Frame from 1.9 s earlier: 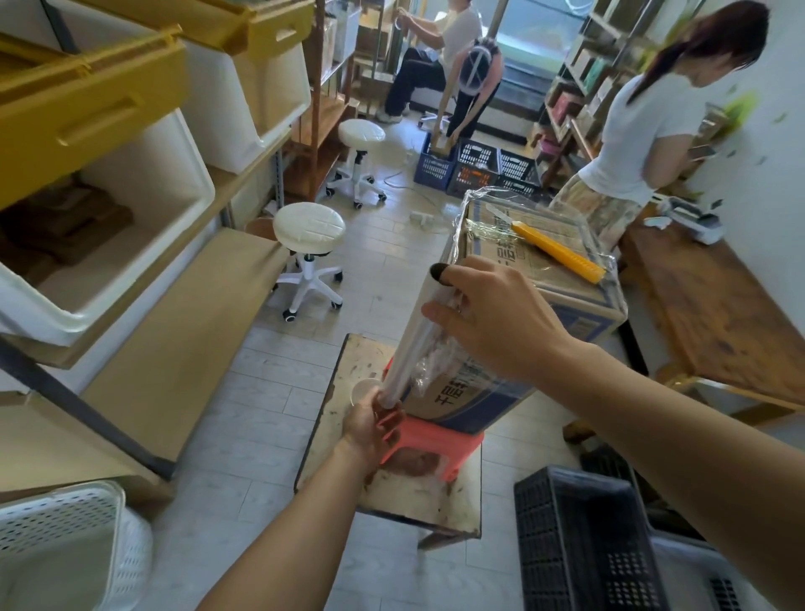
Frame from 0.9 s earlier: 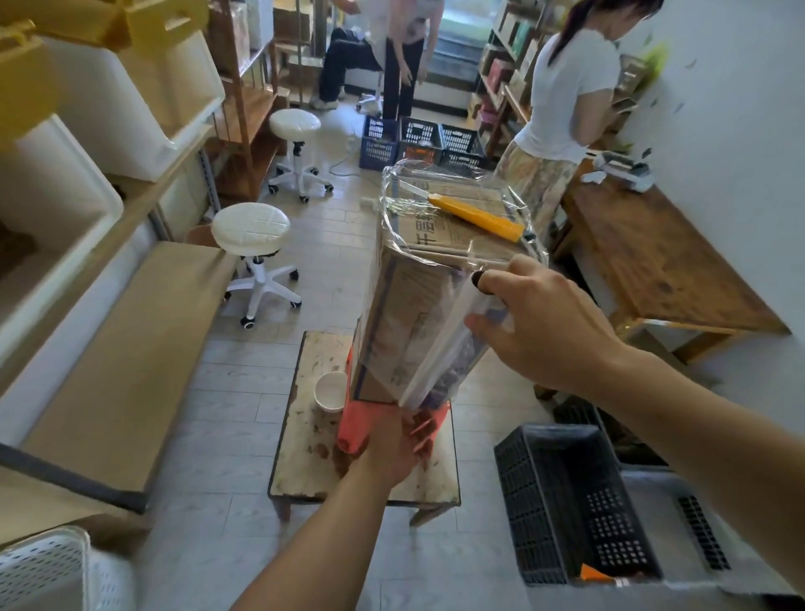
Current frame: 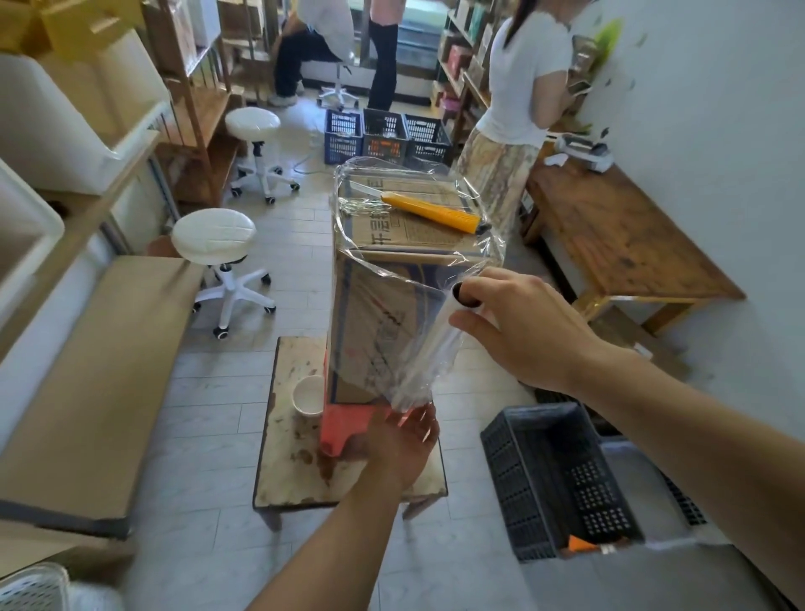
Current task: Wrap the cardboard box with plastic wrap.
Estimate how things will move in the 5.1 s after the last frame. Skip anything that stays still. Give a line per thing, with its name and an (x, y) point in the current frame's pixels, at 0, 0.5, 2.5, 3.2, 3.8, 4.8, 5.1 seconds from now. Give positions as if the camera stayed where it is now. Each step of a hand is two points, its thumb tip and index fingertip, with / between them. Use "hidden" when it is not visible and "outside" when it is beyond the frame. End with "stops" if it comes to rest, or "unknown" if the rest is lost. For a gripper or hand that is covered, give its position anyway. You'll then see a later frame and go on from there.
roll of plastic wrap: (430, 349) (429, 356) (428, 346) (443, 366) (446, 334) (470, 325) (501, 318)
left hand: (401, 400)/(419, 398) (404, 396)/(411, 395) (407, 381)/(416, 378) (401, 398)/(412, 398) (421, 372)/(427, 370) (423, 379)/(452, 375) (487, 391)/(484, 384)
right hand: (450, 310)/(453, 307) (463, 353)/(455, 344) (483, 389)/(498, 398) (392, 275)/(391, 287) (380, 253)/(364, 233) (509, 293)/(492, 265) (544, 281)/(525, 261)

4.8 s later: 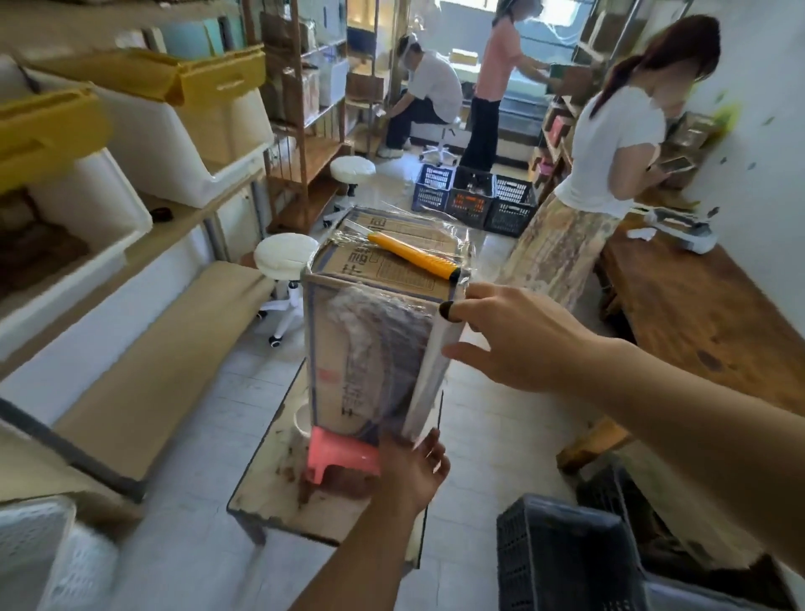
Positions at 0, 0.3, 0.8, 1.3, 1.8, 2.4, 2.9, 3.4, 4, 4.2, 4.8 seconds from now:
roll of plastic wrap: (429, 374) (461, 374) (496, 350) (483, 315) (470, 324) (473, 311) (494, 290) (477, 270) (420, 256) (407, 249) (369, 233)
left hand: (388, 422)/(423, 428) (450, 454)/(448, 445) (490, 444)/(496, 420) (496, 393)/(485, 371) (488, 358)/(474, 345) (466, 378)/(471, 367) (509, 355)/(498, 330) (494, 333)/(466, 320) (447, 304)/(416, 298) (436, 294)/(400, 290) (388, 254)/(364, 268)
right hand: (435, 342)/(433, 311) (484, 339)/(474, 315) (525, 318)/(516, 305) (519, 274)/(491, 248) (496, 263)/(513, 260) (501, 255)/(516, 253) (526, 261)/(511, 247) (512, 236)/(492, 216) (451, 207)/(424, 193) (433, 198)/(408, 187) (379, 190)/(360, 184)

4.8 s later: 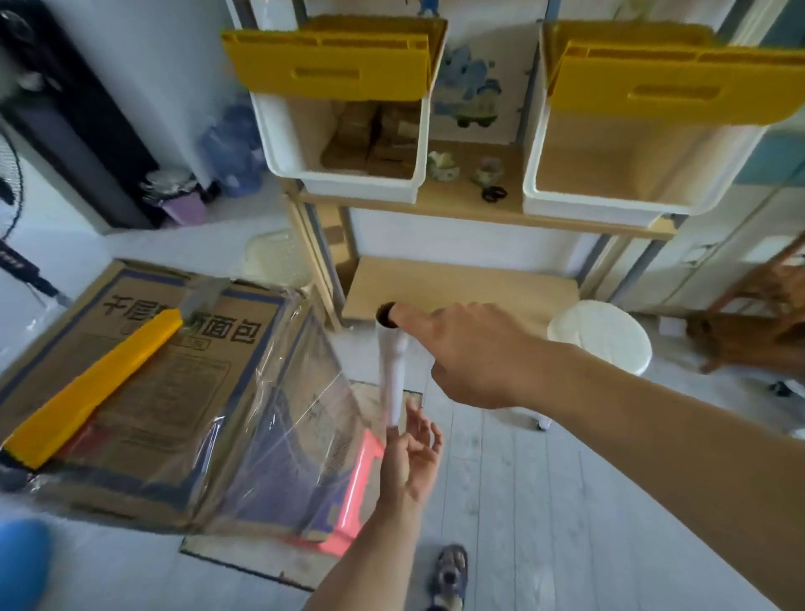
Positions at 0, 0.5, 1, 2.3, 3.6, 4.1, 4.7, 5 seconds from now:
roll of plastic wrap: (392, 368) (357, 315) (324, 289) (167, 344) (83, 492) (114, 567) outside outside
left hand: (425, 428)/(414, 399) (407, 369)/(381, 349) (369, 315)/(350, 322) (246, 344)/(220, 360) (133, 461)/(135, 502) (144, 533)/(173, 548) (202, 608)/outside outside
right hand: (440, 346)/(381, 298) (393, 278)/(336, 242) (344, 237)/(294, 235) (134, 282)/(86, 309) outside outside outside outside

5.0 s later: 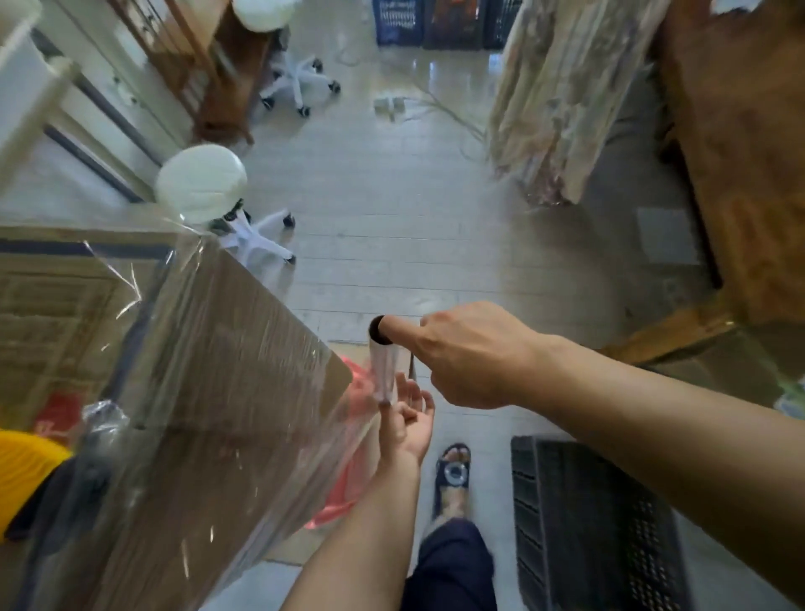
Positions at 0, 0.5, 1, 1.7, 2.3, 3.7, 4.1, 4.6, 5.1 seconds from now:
roll of plastic wrap: (384, 364) (326, 296) (264, 264) (161, 313) (119, 383) (83, 584) (131, 601) outside (294, 581)
left hand: (410, 409)/(402, 375) (386, 341)/(364, 338) (337, 286)/(309, 281) (236, 304)/(199, 315) (185, 380)/(171, 383) (143, 532)/(150, 545) (147, 555)/(168, 577) (208, 608)/(247, 604) (300, 602)/(335, 581)
right hand: (433, 336)/(367, 306) (325, 224)/(263, 224) (237, 196)/(177, 219) (113, 258)/(57, 295) outside outside outside outside outside/(263, 595)

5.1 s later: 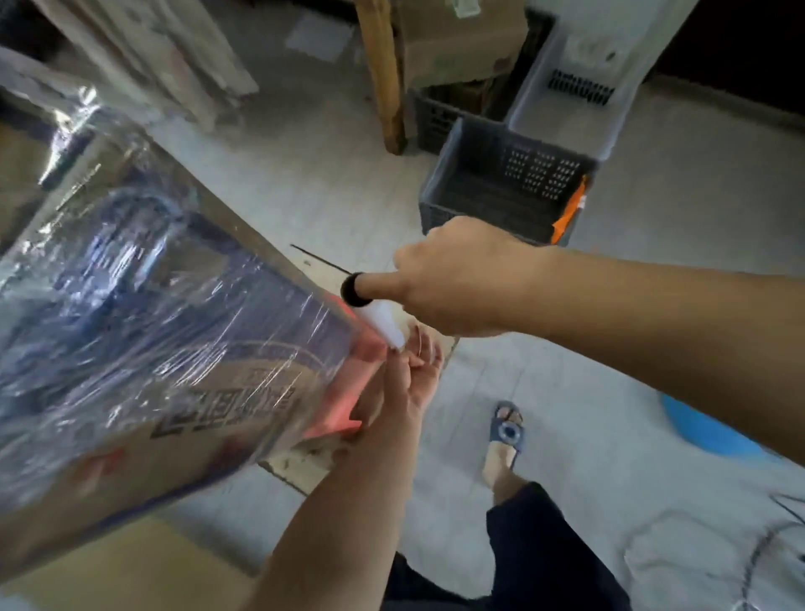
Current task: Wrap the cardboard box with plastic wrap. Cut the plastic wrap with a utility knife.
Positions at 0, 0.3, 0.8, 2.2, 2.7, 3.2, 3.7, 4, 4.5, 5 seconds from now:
roll of plastic wrap: (380, 320) (357, 297) (358, 271) (351, 221) (352, 214) (350, 215) (369, 213) (383, 210) (392, 215) (384, 216)
yellow utility knife: hidden outside outside outside outside outside outside outside (350, 245) (413, 292)
left hand: (425, 368)/(419, 330) (420, 326)/(399, 300) (409, 310)/(393, 284) (390, 268)/(383, 257) (311, 244)/(326, 235) outside outside unknown
right hand: (401, 275)/(330, 261) (350, 257)/(299, 252) (360, 220)/(308, 223) (334, 185)/(331, 185) (326, 165)/(317, 187) (317, 167)/(311, 177) (337, 173)/(342, 183) (349, 166)/(353, 182) (357, 175)/(363, 184) (362, 174)/(360, 189)

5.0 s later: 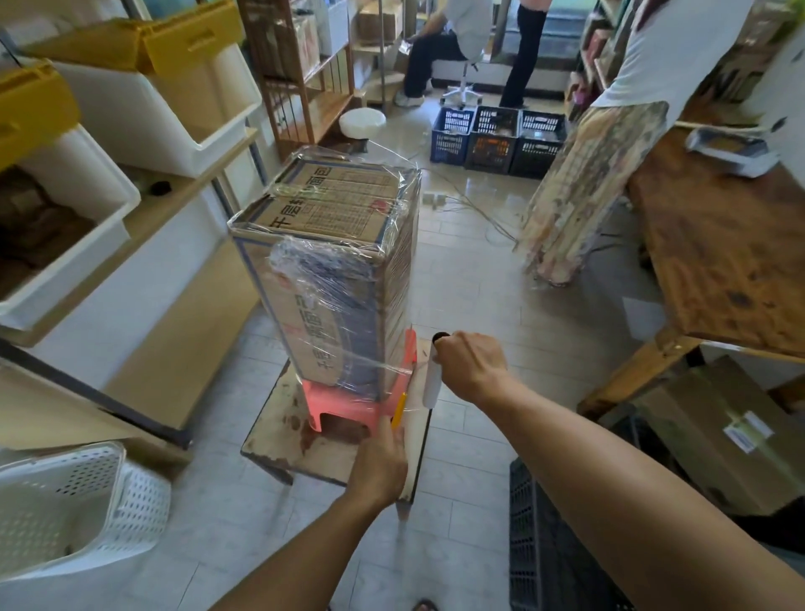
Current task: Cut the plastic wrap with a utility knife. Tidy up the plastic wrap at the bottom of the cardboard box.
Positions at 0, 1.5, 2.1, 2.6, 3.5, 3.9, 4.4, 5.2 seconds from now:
roll of plastic wrap: (433, 373) (435, 370) (434, 372) (433, 372) (457, 377) (464, 367) (403, 390) (402, 397)
yellow utility knife: (399, 411) (408, 411) (391, 448) (418, 417) (411, 457) (415, 439) (359, 427) (348, 412)
left hand: (400, 421)/(401, 421) (412, 415)/(414, 405) (394, 450)/(395, 456) (417, 423)/(413, 431) (409, 466)/(406, 463) (415, 446)/(418, 447) (349, 432)/(359, 443) (338, 418)/(345, 415)
right hand: (449, 352)/(444, 355) (452, 345)/(451, 353) (444, 348)/(450, 357) (443, 350)/(455, 358) (461, 365)/(472, 369) (468, 346)/(481, 354) (416, 380)/(419, 390) (409, 386)/(418, 377)

